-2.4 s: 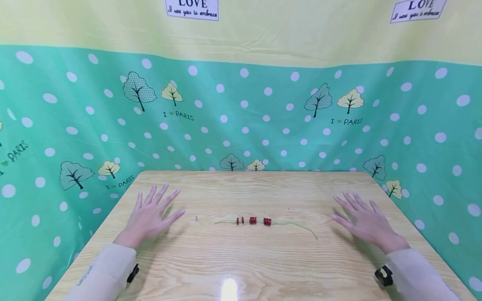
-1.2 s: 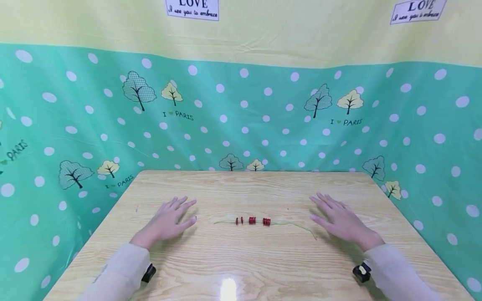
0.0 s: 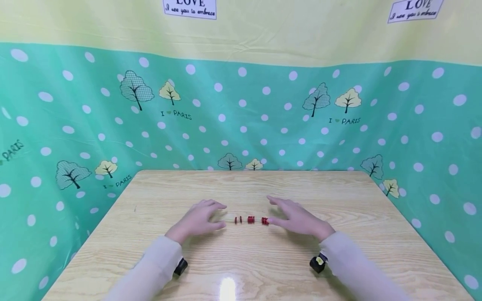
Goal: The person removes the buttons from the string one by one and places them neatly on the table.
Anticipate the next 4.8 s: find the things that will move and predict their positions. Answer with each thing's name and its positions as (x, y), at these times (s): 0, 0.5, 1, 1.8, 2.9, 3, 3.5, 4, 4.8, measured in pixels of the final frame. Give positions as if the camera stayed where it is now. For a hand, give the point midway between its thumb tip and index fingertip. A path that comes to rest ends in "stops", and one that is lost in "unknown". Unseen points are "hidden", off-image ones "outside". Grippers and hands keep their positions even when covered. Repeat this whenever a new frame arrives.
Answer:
green string threaded with red buttons: (264, 221) (264, 221) (264, 221) (251, 216) (250, 213) (250, 213) (252, 212) (254, 212) (261, 220)
red button: (236, 220) (236, 220) (236, 220) (235, 218) (233, 211) (232, 212) (228, 209) (229, 206) (224, 206)
red button: (240, 219) (240, 219) (240, 219) (240, 219) (246, 215) (246, 215) (246, 215) (247, 215) (254, 214)
left hand: (222, 217) (230, 220) (233, 221) (235, 222) (232, 214) (231, 214) (226, 212) (228, 210) (223, 211)
right hand: (267, 209) (251, 214) (242, 218) (234, 222) (241, 218) (241, 219) (241, 219) (242, 219) (249, 217)

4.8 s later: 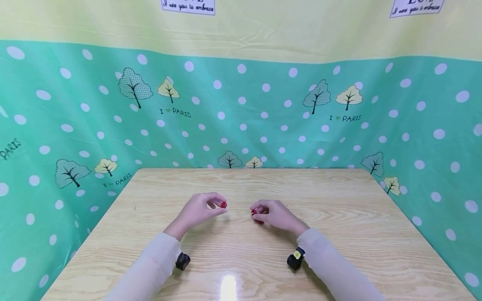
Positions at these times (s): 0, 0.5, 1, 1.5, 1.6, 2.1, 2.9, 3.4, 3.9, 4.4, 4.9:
green string threaded with red buttons: (258, 221) (258, 221) (260, 221) (263, 219) (263, 220) (264, 220) (266, 220) (266, 221) (267, 223) (269, 225) (273, 223)
red button: (224, 205) (218, 206) (218, 217) (221, 218) (221, 218) hidden hidden hidden hidden hidden (222, 219)
red button: (254, 212) (255, 211) (257, 211) (259, 208) (259, 209) (259, 209) (257, 209) (256, 209) (252, 205) (249, 202) (239, 201)
left hand: (222, 209) (217, 211) (216, 222) (219, 222) (219, 222) (233, 214) (255, 213) (256, 212) (252, 208) (247, 206) (237, 205)
right hand: (249, 215) (250, 214) (252, 214) (254, 211) (254, 212) (254, 211) (253, 212) (255, 212) (255, 217) (257, 217) (259, 214)

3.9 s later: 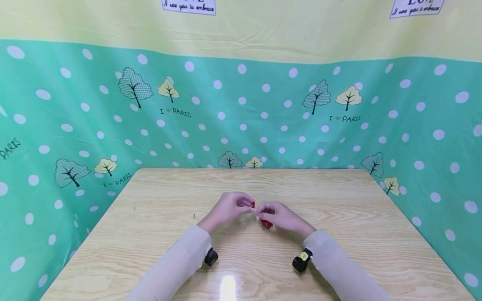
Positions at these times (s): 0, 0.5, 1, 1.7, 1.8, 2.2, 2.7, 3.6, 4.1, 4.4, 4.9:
red button: (252, 205) (249, 202) (239, 201) (225, 199) (224, 200) (219, 203) (214, 217) (216, 218) hidden hidden hidden
left hand: (252, 208) (247, 206) (237, 205) (223, 203) (222, 203) (216, 208) (211, 222) (212, 222) (216, 219) (230, 215) (256, 217)

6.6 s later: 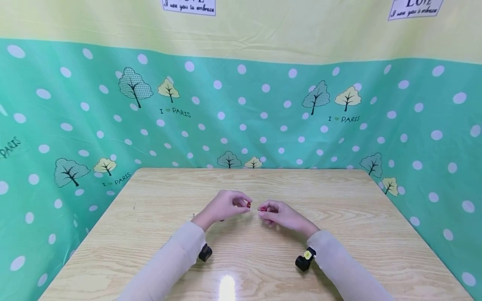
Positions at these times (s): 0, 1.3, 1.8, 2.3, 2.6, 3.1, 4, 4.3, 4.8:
red button: (249, 205) (218, 200) (213, 205) (208, 215) stops
left hand: (247, 208) (218, 203) (210, 208) (205, 219) (206, 223) (206, 222) (208, 213) (216, 210) (235, 209)

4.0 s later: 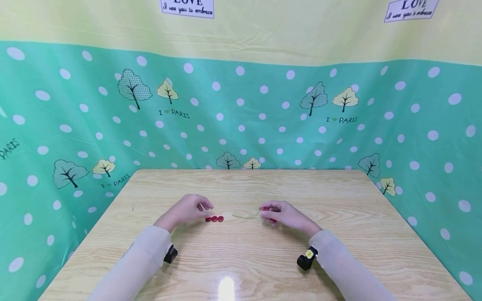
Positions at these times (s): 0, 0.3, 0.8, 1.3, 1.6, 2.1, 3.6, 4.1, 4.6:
red button: hidden hidden (258, 209) (256, 208) (256, 207) (256, 207) (224, 199) (217, 198) (207, 203)
left hand: (207, 214) (215, 211) (234, 209) (255, 212) (258, 212) (255, 211) (223, 202) (215, 201) (205, 207)

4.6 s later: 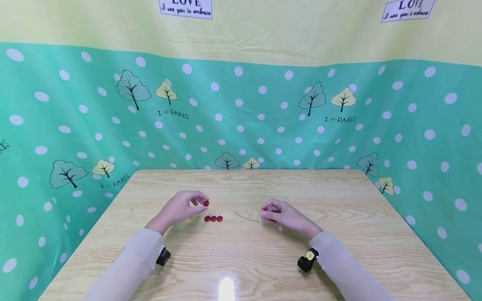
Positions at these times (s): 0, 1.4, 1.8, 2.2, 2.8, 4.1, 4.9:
red button: (206, 203) (201, 217) stops
red button: hidden hidden hidden hidden (264, 209) (254, 208) (248, 207)
left hand: (204, 207) (198, 221) (199, 220) (201, 216) (210, 207) (252, 212) (246, 210)

